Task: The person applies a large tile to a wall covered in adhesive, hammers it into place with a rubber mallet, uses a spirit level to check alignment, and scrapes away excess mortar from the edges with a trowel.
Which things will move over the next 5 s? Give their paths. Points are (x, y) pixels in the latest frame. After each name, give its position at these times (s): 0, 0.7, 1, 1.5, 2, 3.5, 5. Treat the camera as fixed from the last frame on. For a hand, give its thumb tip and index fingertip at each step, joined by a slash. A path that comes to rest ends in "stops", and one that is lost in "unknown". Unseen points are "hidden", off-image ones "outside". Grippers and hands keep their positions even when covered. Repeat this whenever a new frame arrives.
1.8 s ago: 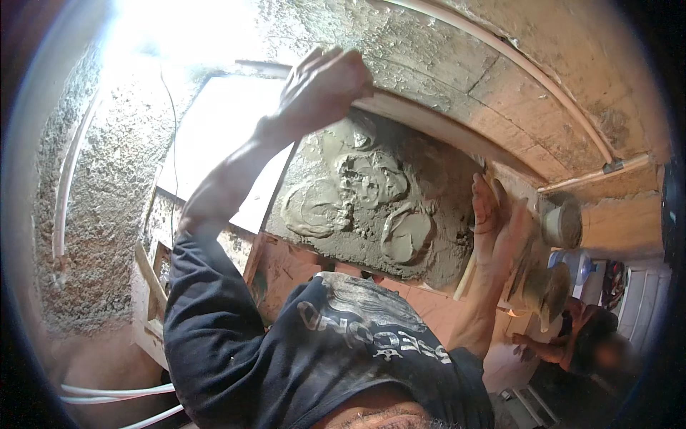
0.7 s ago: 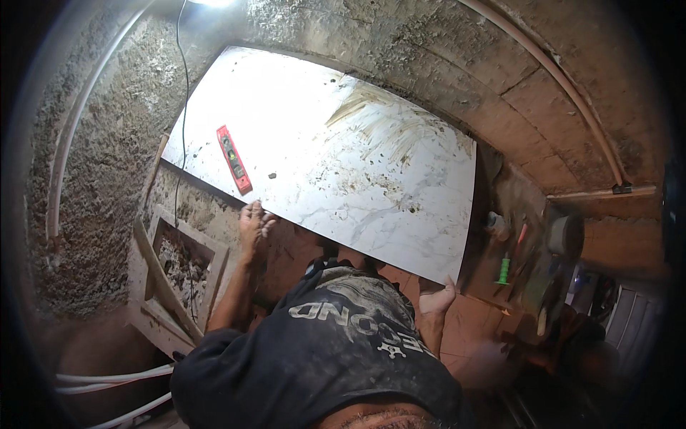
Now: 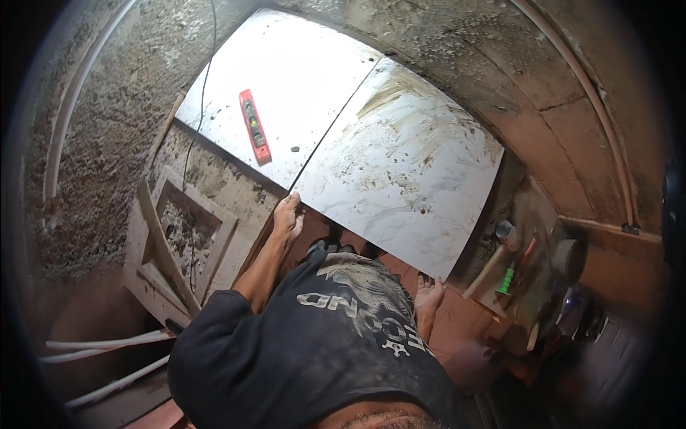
rubber mallet with wooden handle: (498, 248) (498, 248) (498, 248) (498, 248) (498, 248) (496, 254) (499, 180)
left hand: (297, 193)/(298, 193) (295, 193)/(295, 194) (292, 190)/(293, 193) (290, 189)/(293, 192) (290, 189)/(291, 195) (359, 143)/(349, 118) (362, 145)/(349, 119)
right hand: (440, 277)/(441, 274) (432, 275)/(432, 276) (432, 274)/(431, 279) (429, 274)/(429, 277) (429, 275)/(430, 279) (480, 269)/(491, 272) (481, 203)/(497, 199)

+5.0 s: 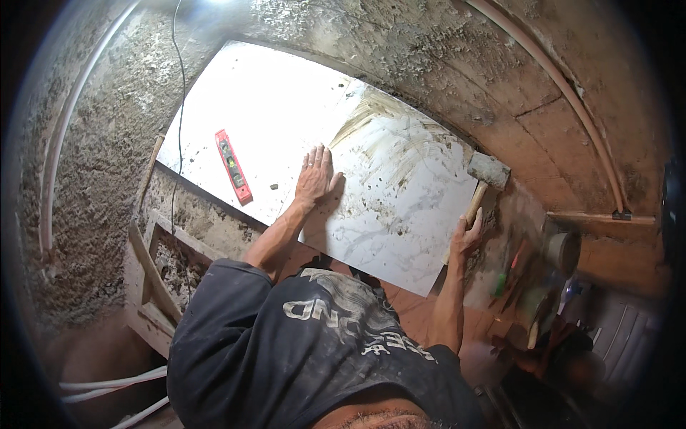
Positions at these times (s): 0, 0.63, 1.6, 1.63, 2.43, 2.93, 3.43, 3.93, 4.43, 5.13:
rubber mallet with wooden handle: (480, 190) (415, 175) (389, 158) (392, 154) (379, 110) (377, 167) (340, 205) (360, 209) (387, 190) (403, 221)
right hand: (464, 217)/(480, 210) (406, 204)/(421, 196) (384, 196)/(396, 183) (387, 189)/(398, 177) (378, 143)/(390, 133) (380, 209)/(389, 190) (358, 237)/(363, 218) (370, 241)/(379, 225) (384, 222)/(392, 214) (400, 250)/(403, 240)

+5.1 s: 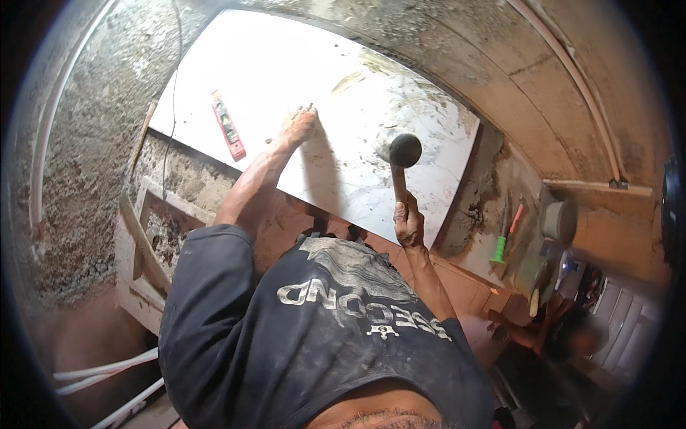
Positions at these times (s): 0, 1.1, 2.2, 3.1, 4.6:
rubber mallet with wooden handle: (399, 172) (405, 133) (377, 65) (365, 130) (340, 140)
left hand: (310, 122)/(313, 109) (343, 160)/(335, 129) (340, 160)/(338, 130) (346, 157)/(335, 140) (276, 180)/(280, 190)
right hand: (397, 204)/(399, 194) (415, 168)/(415, 163) (386, 95)/(390, 92) (380, 161)/(381, 157) (357, 172)/(362, 164)

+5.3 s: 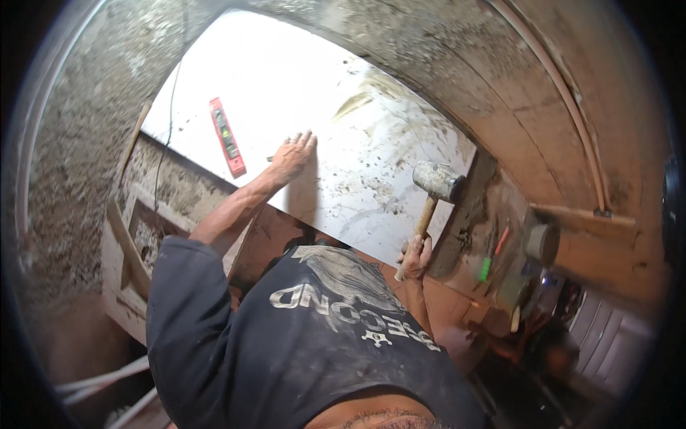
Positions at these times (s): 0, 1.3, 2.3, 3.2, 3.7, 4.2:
rubber mallet with wooden handle: (432, 202) (449, 169) (431, 206) (409, 228) (412, 198) (401, 206)
left hand: (303, 152)/(311, 135) (302, 148)/(302, 138) (299, 149)/(302, 136) (302, 154)/(303, 134) (305, 154)/(305, 137) (305, 167)/(305, 138)
right hand: (419, 236)/(414, 239) (433, 191)/(424, 195) (412, 233)/(409, 232) (400, 257)/(396, 258) (403, 228)/(400, 233) (400, 234)/(399, 239)

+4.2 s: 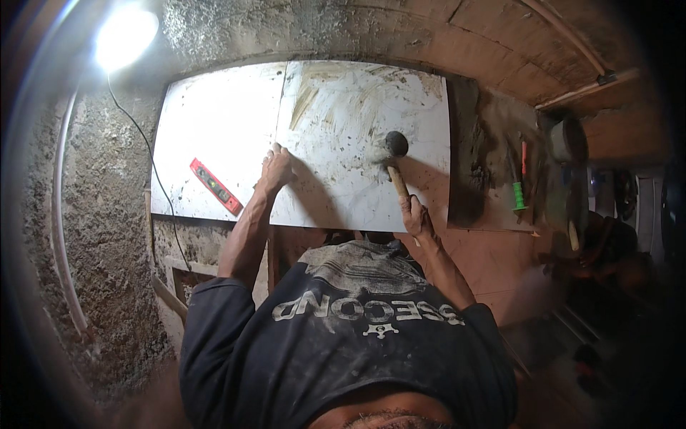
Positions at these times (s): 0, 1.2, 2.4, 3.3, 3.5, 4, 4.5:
rubber mallet with wooden handle: (393, 171) (394, 195) (415, 126) (467, 151) (462, 177) (423, 181) (395, 151)
left hand: (294, 178)/(282, 155) (292, 180)/(281, 154) (346, 183)/(332, 150) (356, 185)/(344, 155) (366, 200)/(353, 189) (399, 225)/(408, 233) (392, 221)/(405, 228)
right hand: (404, 198)/(408, 203) (406, 224)/(411, 225) (429, 162)/(424, 175) (470, 180)/(463, 190) (467, 211)/(470, 210) (449, 203)/(450, 194) (422, 176)/(426, 171)

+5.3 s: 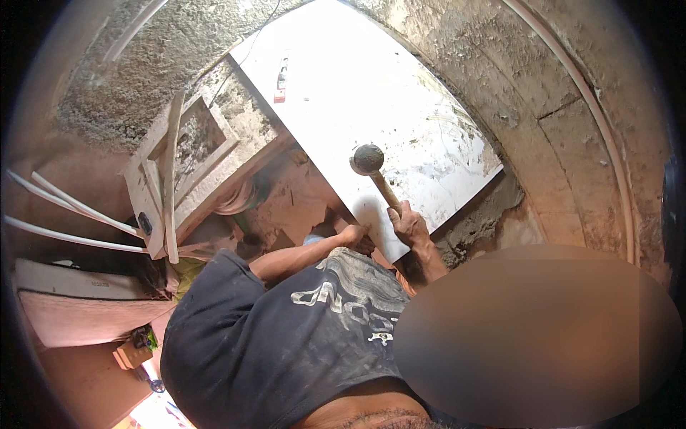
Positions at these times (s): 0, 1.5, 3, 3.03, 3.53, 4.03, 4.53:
rubber mallet with wooden handle: (376, 177) (418, 223) (449, 207) (450, 207) (470, 185) (474, 165) (459, 136)
left hand: (369, 223)/(372, 239) (367, 226)/(370, 241) (382, 161)/(400, 138) stops
right hand: (391, 211)/(401, 210) (419, 253)/(424, 251) (427, 238)/(424, 240) (428, 237)/(424, 238) (446, 207)/(438, 213) (458, 179)/(450, 186) (437, 155)/(433, 164)

